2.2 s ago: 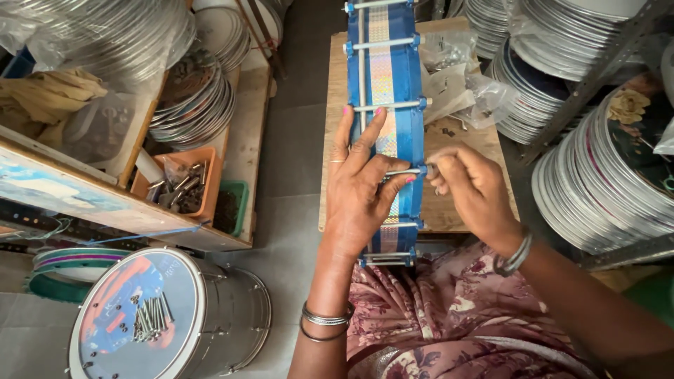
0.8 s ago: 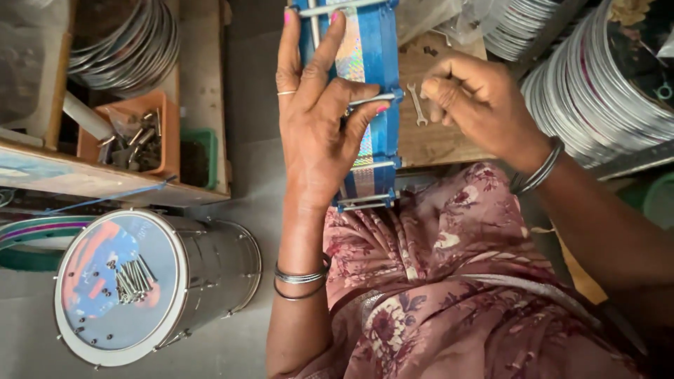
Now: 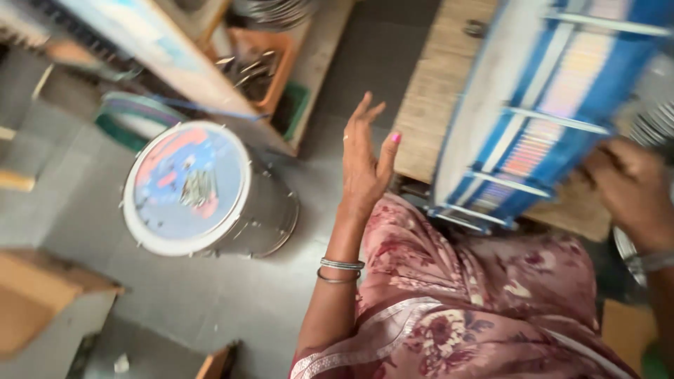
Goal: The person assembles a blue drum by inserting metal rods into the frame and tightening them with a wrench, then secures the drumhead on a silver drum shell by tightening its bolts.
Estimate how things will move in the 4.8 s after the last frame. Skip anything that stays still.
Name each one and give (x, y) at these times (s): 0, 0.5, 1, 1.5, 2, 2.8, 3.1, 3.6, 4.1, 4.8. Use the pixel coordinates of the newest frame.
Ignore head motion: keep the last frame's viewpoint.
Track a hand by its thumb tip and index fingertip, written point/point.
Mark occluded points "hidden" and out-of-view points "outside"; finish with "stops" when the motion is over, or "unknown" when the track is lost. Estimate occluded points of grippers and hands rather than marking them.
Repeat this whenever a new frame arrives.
blue drum with metal rods: (548, 111) (458, 111) (446, 168) (460, 175) (468, 173) (556, 0) (556, 0) (556, 0) (519, 21) (529, 15)
small metal nut: (154, 242) (154, 242) (154, 242) hidden hidden (600, 184) outside outside (636, 72) (617, 70)
left hand: (396, 137)/(377, 109) (229, 230)/(215, 233) (195, 259)/(179, 261) (179, 259)/(181, 257) (192, 245)/(189, 245) (540, 202)/(532, 180) (631, 185)/(615, 159) (559, 102)/(551, 90) (466, 82)/(451, 69) (470, 82)/(459, 72)
right hand: (586, 155)/(580, 167) (413, 169)/(416, 175) (318, 208)/(322, 210) (326, 205)/(330, 206) (339, 194)/(341, 194) (598, 188)/(597, 157) (649, 196)/(662, 157) (666, 143)/outside (567, 104)/(571, 77) (576, 93)/(570, 85)

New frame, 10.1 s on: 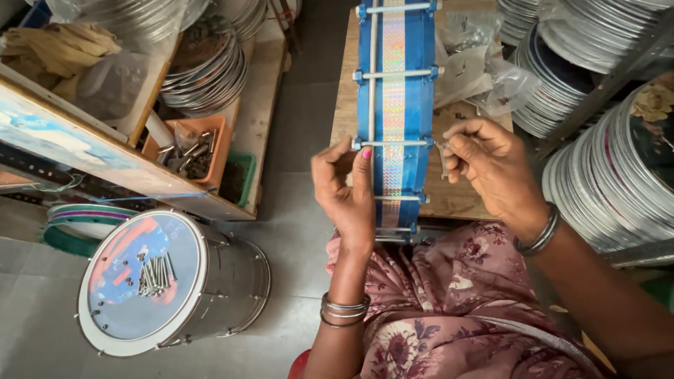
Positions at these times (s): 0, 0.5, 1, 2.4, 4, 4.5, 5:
blue drum with metal rods: (395, 111) (397, 116) (398, 111) (394, 104) hidden (394, 118) (385, 97)
dark steel wrench: hidden hidden hidden (471, 176) (478, 199) (484, 192) (485, 119)
left hand: (367, 150)/(348, 138) (403, 111)/(396, 69) (408, 61)/(406, 17) (398, 14)/(385, 26) unknown
right hand: (457, 141)/(448, 137) (454, 148)/(445, 134) (460, 134)/(456, 120) (479, 184)/(478, 181) (484, 210)/(487, 208) (489, 201)/(486, 196) (495, 125)/(495, 116)

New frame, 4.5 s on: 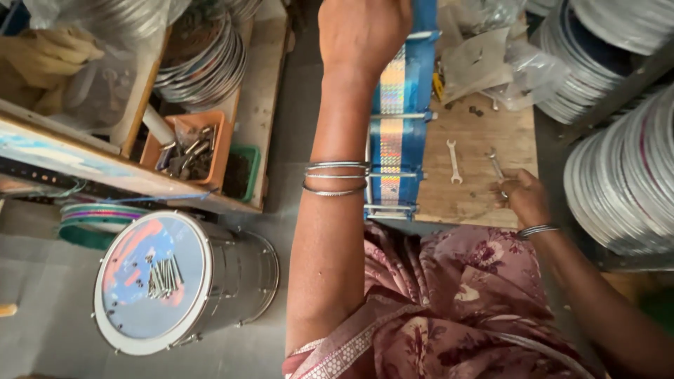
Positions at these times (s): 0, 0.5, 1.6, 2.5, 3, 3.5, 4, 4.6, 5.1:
blue drum with metal rods: (398, 100) (387, 78) (380, 61) (381, 64) (381, 61) (384, 61) (383, 70) stops
dark steel wrench: (497, 172) (500, 98) outside outside outside outside (442, 53) (447, 36) outside
left hand: outside outside (388, 11)/outside (398, 21)/outside (400, 29)/(394, 4) (398, 26)/(396, 7) (388, 20)/(389, 6) (394, 16)/(392, 3) (390, 29)/(388, 16)
right hand: (503, 181)/(499, 175) (512, 105)/(512, 93) (472, 3)/outside outside outside outside (444, 55)/(430, 70) (465, 41)/(464, 31) outside

